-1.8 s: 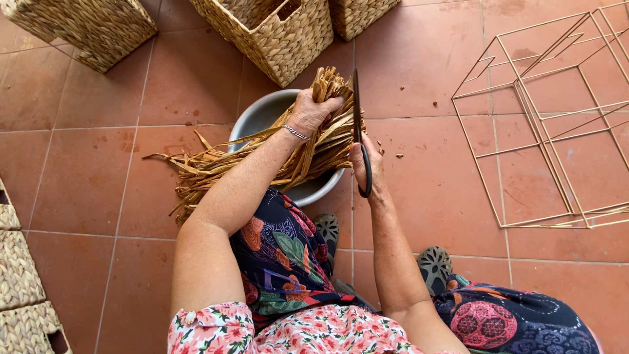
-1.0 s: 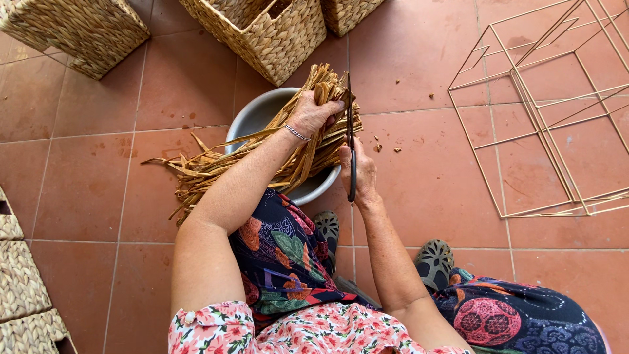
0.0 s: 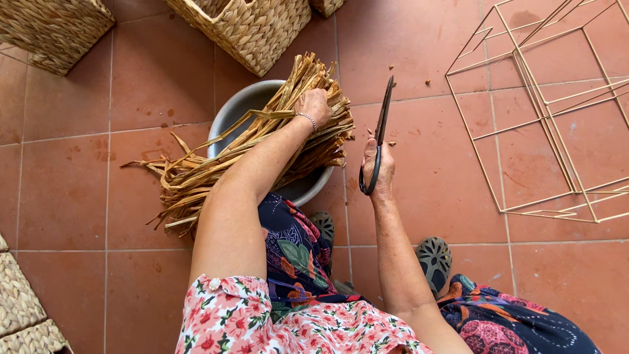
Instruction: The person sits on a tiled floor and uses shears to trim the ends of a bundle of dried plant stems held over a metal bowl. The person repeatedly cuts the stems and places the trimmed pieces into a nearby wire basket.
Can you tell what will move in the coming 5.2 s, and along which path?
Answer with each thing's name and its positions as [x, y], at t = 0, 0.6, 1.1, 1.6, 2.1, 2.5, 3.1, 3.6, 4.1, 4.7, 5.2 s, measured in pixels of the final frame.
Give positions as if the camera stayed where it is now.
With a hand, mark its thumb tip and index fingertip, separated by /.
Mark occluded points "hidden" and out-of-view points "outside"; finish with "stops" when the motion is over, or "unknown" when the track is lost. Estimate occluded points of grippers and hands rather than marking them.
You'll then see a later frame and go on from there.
black metal shears: [378, 140] [350, 138] [349, 139] [348, 140] [358, 141] [381, 142] [357, 142] [352, 142] [393, 139] [377, 142] [346, 143]
bundle of dried plant stems: [282, 141] [290, 137] [290, 138] [290, 140] [292, 139] [288, 139] [295, 139] [291, 142] stops
left hand: [335, 106]/[324, 103] [336, 98]/[333, 92] [334, 97]/[330, 94] [339, 101]/[332, 101] [338, 100]/[335, 98] [345, 107]/[340, 100] [342, 103]/[340, 100] [344, 107]/[341, 108] [333, 111]/[328, 100] [331, 106]/[331, 98] [337, 106]/[338, 96]
right hand: [370, 141]/[366, 144] [345, 142]/[344, 137] [342, 143]/[345, 136] [341, 144]/[344, 137] [350, 144]/[350, 145] [373, 142]/[368, 151] [351, 145]/[350, 141] [345, 146]/[346, 143] [386, 139]/[374, 143] [368, 142]/[363, 145] [338, 147]/[341, 140]

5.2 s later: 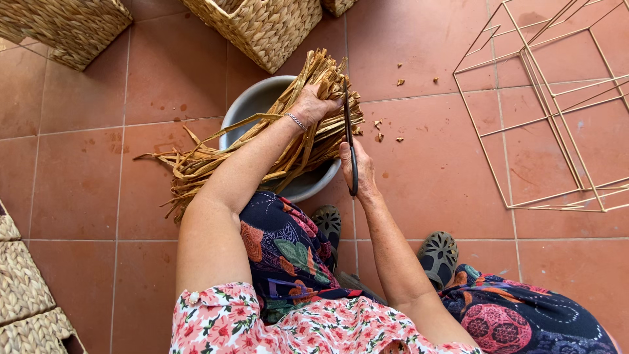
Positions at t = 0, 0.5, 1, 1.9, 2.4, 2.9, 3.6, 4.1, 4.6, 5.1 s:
black metal shears: [350, 140] [351, 140] [351, 141] [386, 141] [354, 141] [355, 144] [392, 142] [386, 141] [369, 139] [350, 144]
left hand: [342, 102]/[343, 92] [341, 102]/[343, 92] [341, 104]/[342, 94] [343, 122]/[345, 116] [344, 103]/[342, 95] [347, 111]/[345, 107] [344, 125]/[340, 115] [353, 131]/[343, 118] [341, 114]/[343, 100] [340, 104]/[338, 94]
right hand: [342, 144]/[346, 137] [344, 143]/[346, 138] [343, 144]/[346, 140] [377, 139]/[371, 145] [348, 145]/[349, 141] [348, 145]/[347, 152] [387, 139]/[376, 143] [381, 140]/[371, 143] [362, 141]/[357, 141] [343, 147]/[346, 139]

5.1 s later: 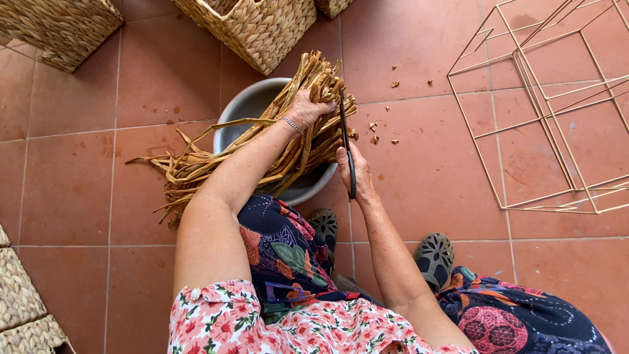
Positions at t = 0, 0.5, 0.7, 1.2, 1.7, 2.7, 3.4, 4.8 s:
black metal shears: [346, 145] [345, 145] [361, 145] [383, 143] [354, 143] [374, 132] [377, 120] [365, 126]
bundle of dried plant stems: [292, 141] [294, 141] [297, 143] [293, 150] [296, 141] [298, 146] [300, 157] [293, 136]
left hand: [335, 105]/[334, 95] [338, 106]/[339, 98] [341, 109]/[341, 105] [347, 129]/[340, 120] [338, 109]/[338, 101] [339, 126]/[343, 115] [347, 128]/[343, 121] [324, 92]/[323, 88]
right hand: [339, 148]/[342, 140] [339, 151]/[341, 152] [356, 147]/[351, 154] [378, 141]/[369, 145] [351, 146]/[346, 143] [355, 140]/[365, 127] [350, 130]/[362, 118] [346, 136]/[351, 130]

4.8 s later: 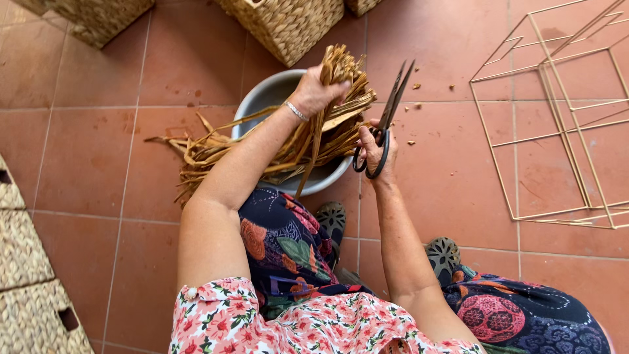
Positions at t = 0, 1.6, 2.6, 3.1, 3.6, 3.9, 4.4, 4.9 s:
black metal shears: [384, 124] [306, 168] [312, 154] [388, 104] [373, 110] [364, 120] [364, 124] [386, 121]
bundle of dried plant stems: [311, 128] hidden [284, 126] [305, 127] [310, 128] [319, 122] stops
right hand: [365, 132]/[370, 127] [311, 176]/[301, 177] [302, 156]/[304, 136] [396, 112]/[373, 98] [369, 121]/[365, 106] [361, 130]/[358, 113] [358, 134]/[363, 108] [373, 127]/[370, 123]

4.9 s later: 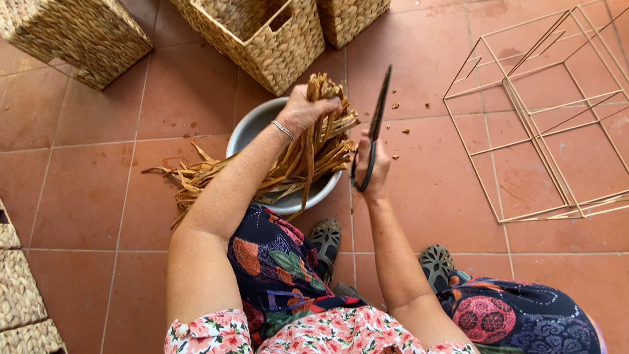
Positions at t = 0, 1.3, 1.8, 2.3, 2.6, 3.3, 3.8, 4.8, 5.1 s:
black metal shears: [372, 134] [303, 163] [303, 163] [303, 163] [303, 163] [303, 163] [303, 163] [306, 170] [351, 170]
bundle of dried plant stems: [310, 136] [122, 119] [281, 74] [396, 31] [283, 97] [319, 128] [330, 127] [300, 115] [294, 114]
left hand: [337, 101]/[336, 100] [111, 143]/[107, 130] [128, 138]/[127, 120] [85, 77]/[89, 70] [141, 105]/[154, 102] [298, 140]/[285, 78] [346, 130]/[351, 99] [324, 104]/[323, 104] [315, 89]/[312, 98]
right hand: [360, 140]/[358, 137] [268, 163]/[283, 105] [241, 148]/[240, 88] [396, 31]/[393, 29] [366, 74]/[367, 84] [352, 109]/[347, 106] [352, 117]/[349, 102] [315, 186]/[318, 170] [371, 193]/[359, 172]

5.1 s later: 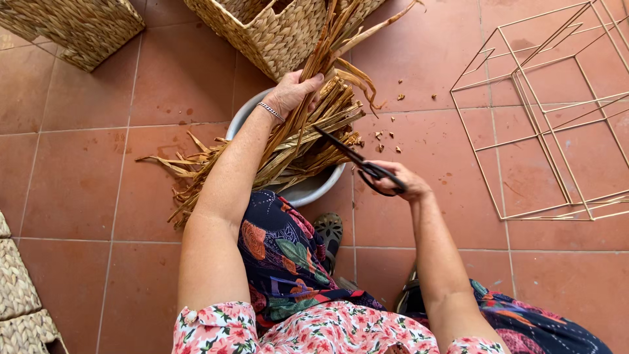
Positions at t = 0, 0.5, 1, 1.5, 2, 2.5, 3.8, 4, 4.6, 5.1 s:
black metal shears: [358, 160] [384, 130] [359, 137] [355, 140] [374, 133] [367, 133] [386, 129] [382, 132] [408, 121] [426, 119]
bundle of dried plant stems: [300, 103] [302, 109] [304, 113] [308, 116] [311, 114] [314, 115] stops
left hand: [322, 77]/[319, 86] [314, 79]/[322, 98] [320, 83]/[327, 101] [323, 91]/[328, 106] [336, 98]/[338, 99] [338, 102]/[336, 108] [341, 112]/[342, 100] stops
right hand: [378, 184]/[364, 163] [371, 148]/[385, 128] [350, 159]/[368, 134] [347, 159]/[361, 134] [363, 150]/[374, 129] [353, 151]/[373, 124] [374, 148]/[393, 119] [371, 148]/[383, 129] [397, 131]/[407, 115] [412, 129]/[414, 119]

